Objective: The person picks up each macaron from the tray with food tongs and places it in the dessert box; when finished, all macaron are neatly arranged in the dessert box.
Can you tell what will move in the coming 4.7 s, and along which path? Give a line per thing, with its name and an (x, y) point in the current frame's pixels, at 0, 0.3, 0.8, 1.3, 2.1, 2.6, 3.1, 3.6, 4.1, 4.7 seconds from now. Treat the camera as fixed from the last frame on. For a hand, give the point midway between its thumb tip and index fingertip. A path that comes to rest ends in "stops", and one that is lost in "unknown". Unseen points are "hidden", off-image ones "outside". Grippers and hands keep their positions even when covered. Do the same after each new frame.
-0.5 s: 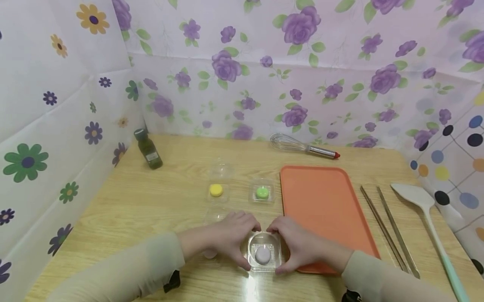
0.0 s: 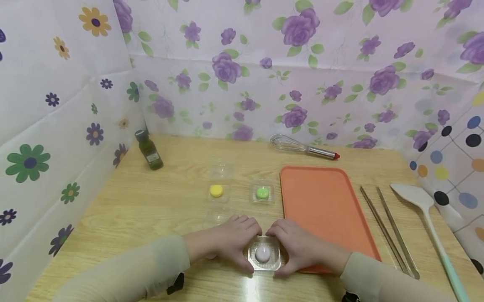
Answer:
left hand: (254, 250) (254, 246) (253, 242) (231, 222) (202, 209) (206, 208) (207, 211) (210, 209) (213, 208) (213, 203)
right hand: (267, 252) (267, 247) (266, 244) (250, 222) (229, 214) (224, 213) (224, 215) (225, 210) (226, 207) (227, 196)

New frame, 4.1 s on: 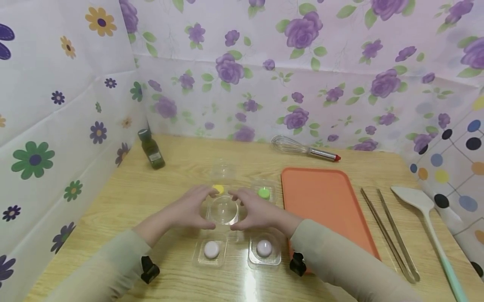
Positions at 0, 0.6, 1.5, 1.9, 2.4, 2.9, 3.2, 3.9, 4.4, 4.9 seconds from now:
clear plastic dessert box lid: (223, 211) (221, 208) (222, 208) (221, 214) (217, 221) (211, 242) (210, 247) (212, 239) stops
clear box base with lavender macaron: (212, 251) (212, 251) (212, 251) (212, 251) (212, 251) (212, 251) (212, 250) (213, 241) stops
left hand: (215, 207) (215, 203) (214, 202) (215, 209) (212, 218) (204, 239) (203, 243) (206, 237) (208, 234) (208, 233)
right hand: (228, 207) (229, 196) (228, 206) (226, 212) (224, 220) (216, 238) (216, 243) (220, 235) stops

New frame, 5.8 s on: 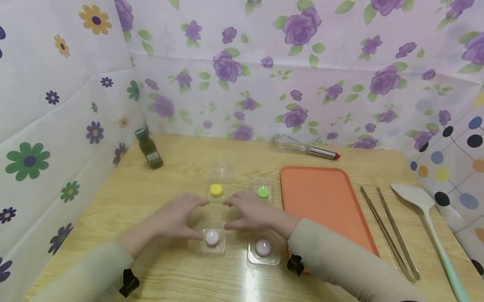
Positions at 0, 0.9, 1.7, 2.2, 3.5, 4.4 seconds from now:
clear plastic dessert box lid: (221, 172) (221, 172) (223, 169) (228, 163) (227, 166) (226, 167)
left hand: (204, 217) (209, 171) (214, 168) (217, 163) stops
right hand: (222, 213) (233, 169) (231, 167) (235, 163) stops

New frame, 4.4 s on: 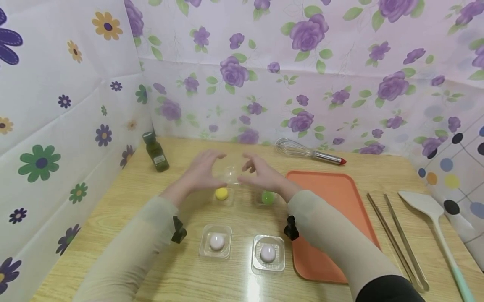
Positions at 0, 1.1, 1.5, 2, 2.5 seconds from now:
clear plastic dessert box lid: (232, 170) (229, 171) (228, 180) (222, 187) (221, 191)
left hand: (224, 168) (226, 168) (222, 176) (219, 186) (217, 189)
right hand: (237, 165) (232, 166) (230, 179) (227, 188) (226, 193)

